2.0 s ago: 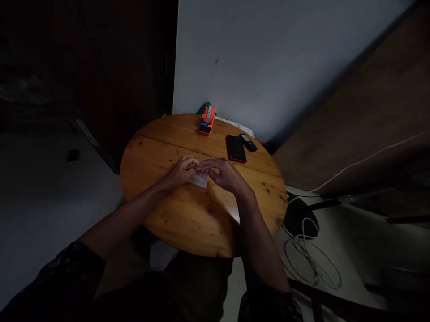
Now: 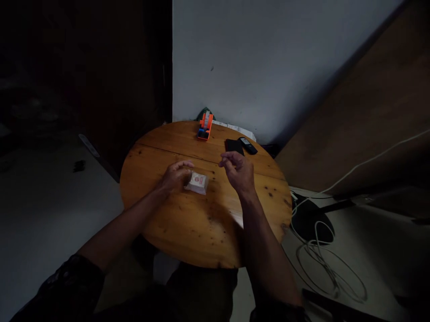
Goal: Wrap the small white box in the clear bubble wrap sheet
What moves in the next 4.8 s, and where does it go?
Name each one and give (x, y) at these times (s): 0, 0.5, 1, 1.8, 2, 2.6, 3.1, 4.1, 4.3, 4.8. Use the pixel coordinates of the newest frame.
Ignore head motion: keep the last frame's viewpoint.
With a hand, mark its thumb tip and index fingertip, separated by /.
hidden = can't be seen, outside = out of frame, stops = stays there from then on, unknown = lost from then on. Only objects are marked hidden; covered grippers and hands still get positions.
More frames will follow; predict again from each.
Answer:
small white box: (198, 182) (196, 181) (197, 181) (195, 194) (195, 194) (196, 193) (192, 198) (195, 187) (195, 184) (195, 184)
clear bubble wrap sheet: (198, 183) (196, 183) (197, 183) (197, 189) (197, 189) (198, 188) (192, 187) (198, 174) stops
left hand: (189, 171)/(191, 168) (187, 168)/(186, 165) (192, 174)/(192, 171) (196, 177)/(196, 167) (196, 177)/(196, 170) (194, 177)/(194, 179) (191, 168)/(189, 168) (185, 165)/(182, 163) (183, 161)/(179, 156) (183, 170)/(184, 166)
right hand: (225, 158)/(220, 157) (206, 178)/(204, 173) (204, 175)/(199, 176) (211, 159)/(211, 163) (211, 158)/(212, 161) (208, 173)/(208, 161) (201, 178)/(200, 167) (214, 170)/(212, 174) (216, 172)/(215, 177) (221, 175)/(219, 180)

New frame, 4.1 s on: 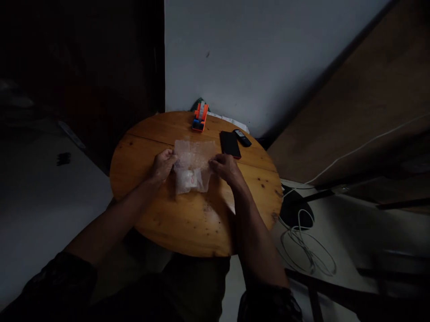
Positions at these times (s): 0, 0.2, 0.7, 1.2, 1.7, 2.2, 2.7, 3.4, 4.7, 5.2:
small white box: (191, 180) (190, 176) (190, 176) (190, 176) (190, 176) (190, 176) (190, 176) (242, 180) stops
clear bubble wrap sheet: (193, 166) (193, 167) (194, 169) (193, 168) (191, 170) (192, 181) (190, 184) stops
left hand: (180, 157)/(177, 155) (178, 153)/(173, 148) (178, 162)/(178, 158) (177, 159)/(180, 153) (192, 200)/(189, 201) (187, 187)/(191, 165) (189, 200)/(187, 164) (190, 201)/(186, 168) (195, 206)/(197, 178) (193, 207)/(197, 180)
right hand: (209, 162)/(207, 166) (211, 164)/(210, 169) (216, 167)/(214, 172) (217, 168)/(215, 169) (216, 166)/(214, 167) (215, 165)/(214, 166) (199, 168)/(199, 163) (243, 184)/(249, 167) (204, 178)/(202, 169) (205, 177)/(205, 169)

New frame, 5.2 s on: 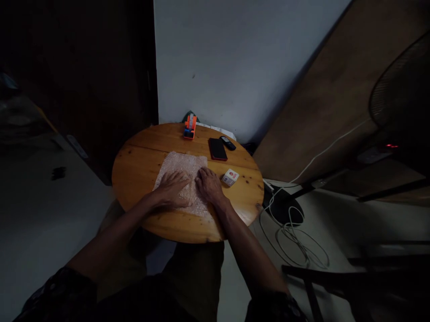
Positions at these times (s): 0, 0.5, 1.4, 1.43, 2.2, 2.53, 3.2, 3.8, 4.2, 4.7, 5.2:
small white box: (230, 177) (230, 177) (230, 177) (230, 177) (230, 177) (230, 177) (230, 177) (230, 177) (230, 177) (230, 177) (172, 175)
right hand: (197, 177)/(197, 171) (199, 176)/(198, 172) (197, 175)/(197, 173) (197, 175)/(197, 173) (199, 174)/(198, 172) (199, 174)/(199, 171) (200, 175)/(199, 173) (201, 175)/(200, 172) (202, 175)/(200, 172) (223, 181)/(229, 167) (177, 176)/(175, 164)

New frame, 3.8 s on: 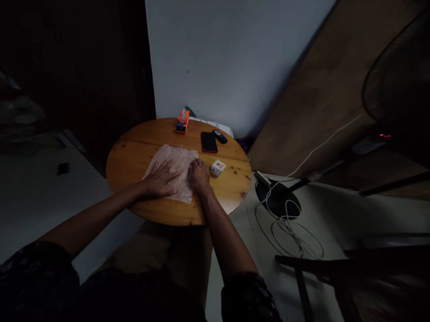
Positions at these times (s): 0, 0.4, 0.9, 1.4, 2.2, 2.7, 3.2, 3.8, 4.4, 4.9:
small white box: (218, 168) (218, 168) (218, 168) (158, 163) (178, 167) (177, 168) (177, 169) (176, 168) (172, 164) (172, 164)
clear bubble wrap sheet: (173, 172) (173, 172) (169, 170) (167, 170) (170, 170) (170, 170) (170, 170) (171, 171) (176, 160) (178, 160)
left hand: (176, 191)/(180, 173) (179, 194)/(183, 176) (184, 195)/(187, 175) (183, 191)/(186, 173) (172, 188)/(175, 165) (174, 190)/(173, 162) (173, 189)/(173, 162) (154, 193)/(158, 196) (167, 162)/(168, 163) (173, 163)/(173, 160)
right hand: (191, 166)/(191, 164) (192, 166)/(191, 164) (212, 172)/(218, 158) (162, 163)/(162, 154) (177, 171)/(180, 159) (179, 176)/(177, 165) (178, 176)/(177, 163) (177, 174)/(177, 160) (183, 165)/(182, 155) (184, 161)/(188, 165)

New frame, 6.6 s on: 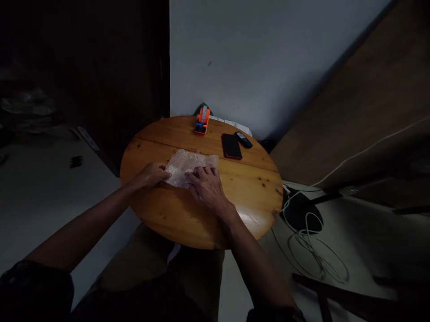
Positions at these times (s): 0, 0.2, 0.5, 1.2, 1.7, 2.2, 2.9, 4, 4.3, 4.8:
clear bubble wrap sheet: (191, 169) (192, 167) (199, 166) (203, 174) (203, 172) (200, 171) stops
left hand: (173, 175)/(171, 174) (180, 172)/(180, 170) (193, 179)/(197, 176) (196, 179)/(195, 177) (195, 179)/(196, 176) (197, 179)/(196, 176) (195, 180)/(199, 174) (191, 180)/(198, 172) (192, 181)/(197, 176) (192, 182)/(202, 172)
right hand: (188, 184)/(185, 175) (188, 184)/(186, 175) (194, 186)/(190, 170) (211, 182)/(222, 171) (210, 183)/(220, 172) (201, 174)/(211, 163) (199, 174)/(206, 160) (204, 177)/(204, 158) (206, 174)/(209, 161) (196, 166)/(205, 164)

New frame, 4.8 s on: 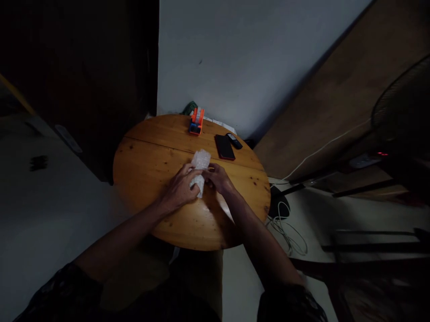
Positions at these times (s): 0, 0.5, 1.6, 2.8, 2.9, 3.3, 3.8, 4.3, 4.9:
clear bubble wrap sheet: (199, 172) (199, 171) (198, 186) (199, 182) (198, 182) stops
left hand: (194, 185)/(202, 174) (194, 184)/(202, 179) (198, 186)/(196, 182) (198, 182)/(199, 174) (197, 184)/(199, 176) (196, 182)/(196, 174) (195, 180)/(195, 168) (195, 180)/(196, 167) (194, 179)/(193, 164)
right hand: (196, 169)/(203, 166) (199, 170)/(199, 168) (193, 200)/(194, 186) (195, 190)/(195, 175) (197, 187)/(194, 178) (197, 180)/(197, 182) (197, 177)/(195, 176) (198, 167)/(198, 167) (200, 165)/(202, 167)

